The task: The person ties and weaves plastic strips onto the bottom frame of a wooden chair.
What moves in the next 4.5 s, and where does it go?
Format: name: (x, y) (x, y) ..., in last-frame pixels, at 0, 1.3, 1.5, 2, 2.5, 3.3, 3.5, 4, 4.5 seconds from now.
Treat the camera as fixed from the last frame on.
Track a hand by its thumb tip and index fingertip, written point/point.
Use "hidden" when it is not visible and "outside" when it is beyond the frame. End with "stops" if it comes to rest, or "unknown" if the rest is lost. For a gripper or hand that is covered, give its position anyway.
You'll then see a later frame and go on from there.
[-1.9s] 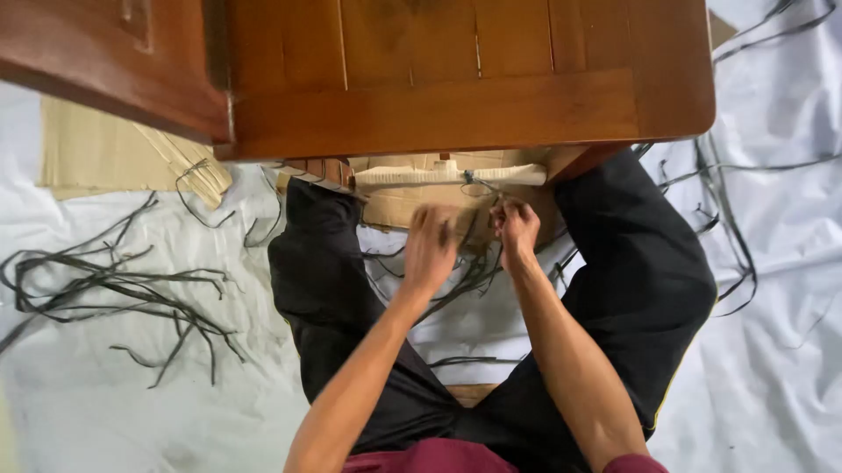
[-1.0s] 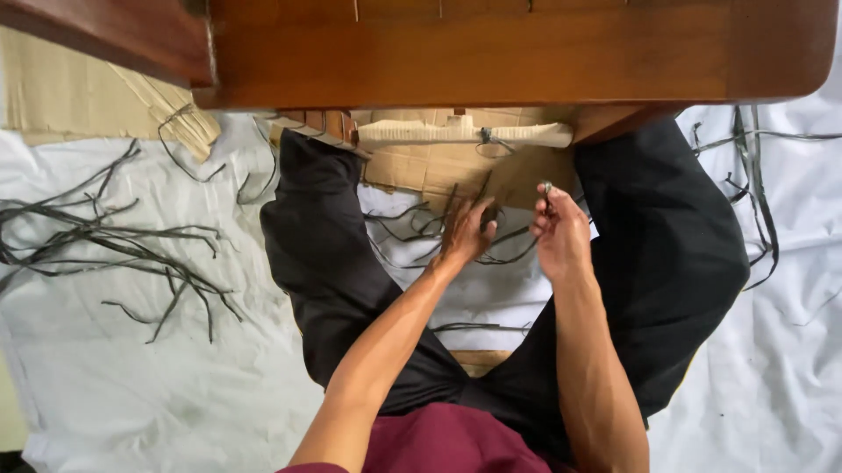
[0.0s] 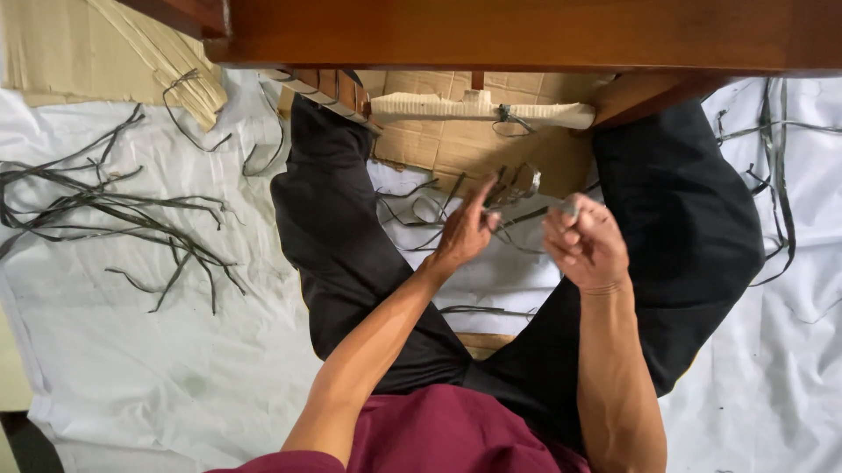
black plastic strip: (542, 208) (543, 173) (495, 217) (492, 207) (460, 209) (529, 144) (522, 135) (530, 146) (544, 142)
left hand: (496, 214)/(493, 177) (465, 224)/(463, 214) (463, 243)/(470, 228) (469, 220)/(475, 212) (438, 206)/(452, 197) (471, 181)/(476, 172) (495, 157)/(498, 145) (442, 182)/(443, 177) (458, 216)/(455, 208)
right hand: (591, 215)/(576, 221) (572, 179)/(558, 190) (513, 213)/(516, 219) (510, 196)/(509, 196) (470, 208)/(462, 200) (542, 152)/(535, 152) (541, 141)/(535, 139) (535, 168)/(529, 168) (538, 187)/(567, 172)

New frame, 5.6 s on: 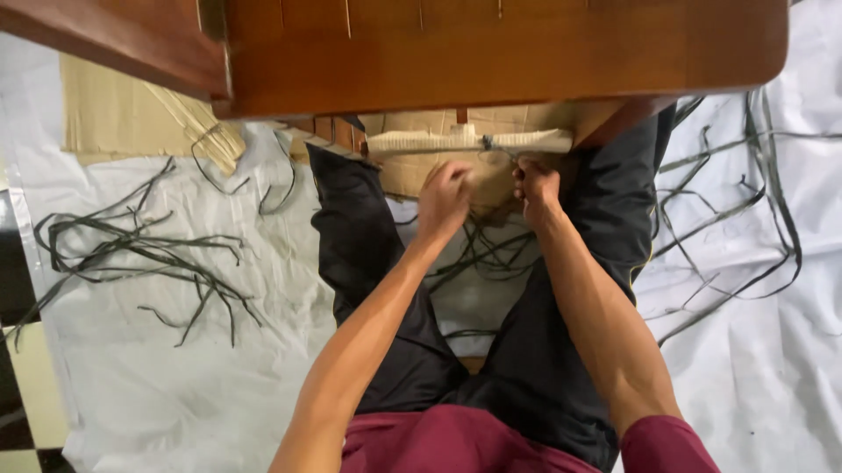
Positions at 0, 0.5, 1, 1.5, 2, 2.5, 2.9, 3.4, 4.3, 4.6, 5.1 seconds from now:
black plastic strip: (508, 156) (519, 171) (515, 173) (528, 157) (521, 162) (517, 167) (517, 167) (520, 166) (518, 154) (512, 155) (500, 151)
left hand: (472, 175)/(469, 169) (522, 137)/(512, 126) (522, 138)/(515, 135) (519, 163)/(522, 152) (514, 168)/(519, 154) (520, 144)/(516, 136) (518, 143)/(514, 133) (520, 124)/(508, 113) (498, 123)/(503, 126) (495, 130)/(495, 132) (474, 122)/(476, 126)
right hand: (520, 158)/(517, 159) (515, 162)/(512, 161) (520, 172)/(514, 183) (542, 151)/(538, 160) (522, 121)/(529, 103) (524, 169)/(522, 167) (509, 168)/(508, 165) (513, 184)/(509, 186) (522, 168)/(530, 156) (517, 167)/(519, 160) (513, 170)/(514, 158)

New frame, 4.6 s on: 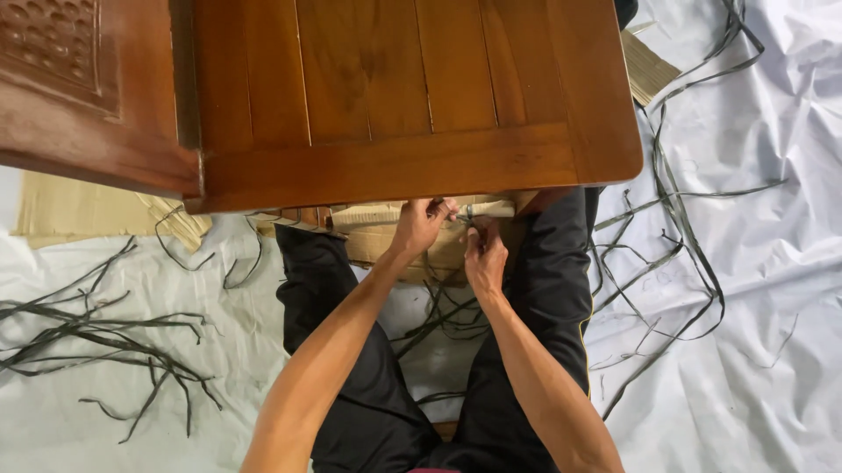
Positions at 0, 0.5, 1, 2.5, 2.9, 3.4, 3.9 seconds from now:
left hand: (450, 198)/(451, 198) (433, 191)/(435, 193) (440, 191)/(441, 192) (470, 200)/(476, 199) (469, 205)/(472, 204) (472, 208)/(468, 215) (474, 209)/(472, 207)

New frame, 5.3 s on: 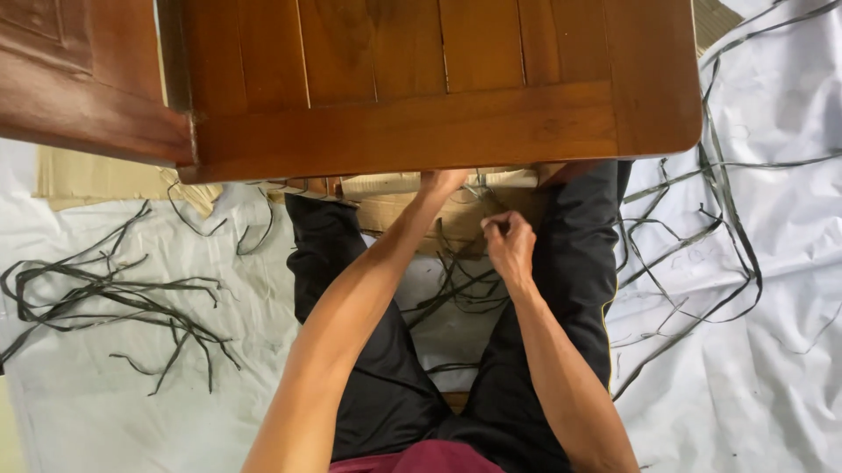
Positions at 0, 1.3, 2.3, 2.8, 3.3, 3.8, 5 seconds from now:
left hand: (472, 147)/(466, 143) (482, 217)/(486, 219) (470, 186)/(475, 169) (481, 169)/(470, 169) (480, 176)/(494, 159) (487, 186)/(485, 178) (490, 191)/(488, 187)
right hand: (490, 218)/(494, 219) (493, 176)/(497, 167) (488, 192)/(490, 188) (493, 188)/(494, 189) (490, 190)/(492, 181) (499, 184)/(500, 186) (494, 195)/(491, 199)

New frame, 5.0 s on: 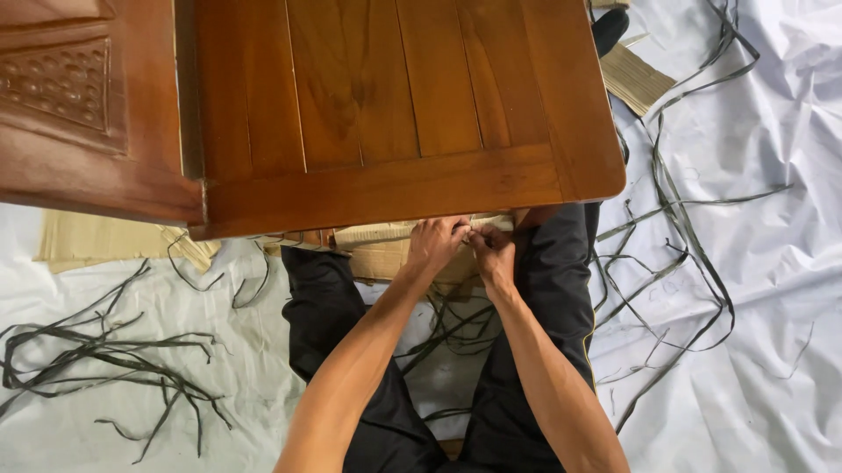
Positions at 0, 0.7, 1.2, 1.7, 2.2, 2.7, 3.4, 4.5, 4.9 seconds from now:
black plastic strip: (470, 234) (467, 232) (472, 232) (477, 228) (492, 213) (496, 214) (480, 213) (494, 217) (498, 224)
left hand: (467, 227)/(465, 223) (462, 224)/(460, 221) (456, 212)/(453, 207) (416, 239)/(414, 225) (433, 300)/(429, 287) (453, 320)/(449, 290) (401, 268)/(418, 259) (402, 433)/(414, 397) (461, 410)/(463, 384)
right hand: (471, 230)/(468, 234) (474, 230)/(473, 235) (481, 240)/(484, 250) (488, 249)/(496, 241) (496, 269)/(501, 257) (496, 276)/(495, 263) (430, 284)/(426, 290) (504, 251)/(496, 251) (522, 240)/(517, 242)

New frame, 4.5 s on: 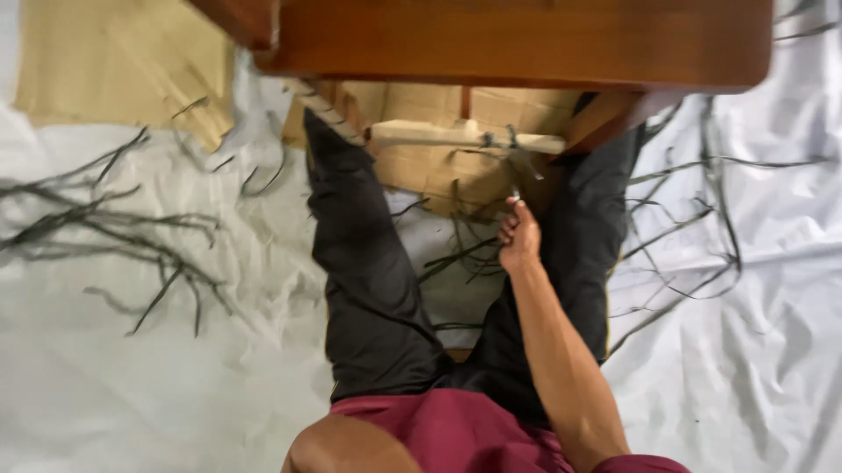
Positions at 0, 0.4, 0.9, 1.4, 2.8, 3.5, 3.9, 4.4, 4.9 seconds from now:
black plastic strip: (514, 168) (522, 173) (532, 172) (526, 170) (536, 153) (502, 148) (508, 163) (514, 165) (508, 174)
left hand: (478, 338)/(487, 305) (550, 315)/(552, 291) (536, 184)/(546, 164) (531, 166)/(530, 158) (534, 139)/(526, 129) (502, 156)/(513, 149) (509, 159)/(513, 150) (509, 146)/(521, 143) (496, 152)/(502, 136)
right hand: (519, 203)/(511, 203) (544, 192)/(538, 194) (541, 174)/(537, 174) (528, 165)/(523, 165) (552, 156)/(543, 163) (505, 120)/(502, 116) (493, 116)/(503, 97) (515, 174)/(515, 173) (518, 182)/(512, 183)

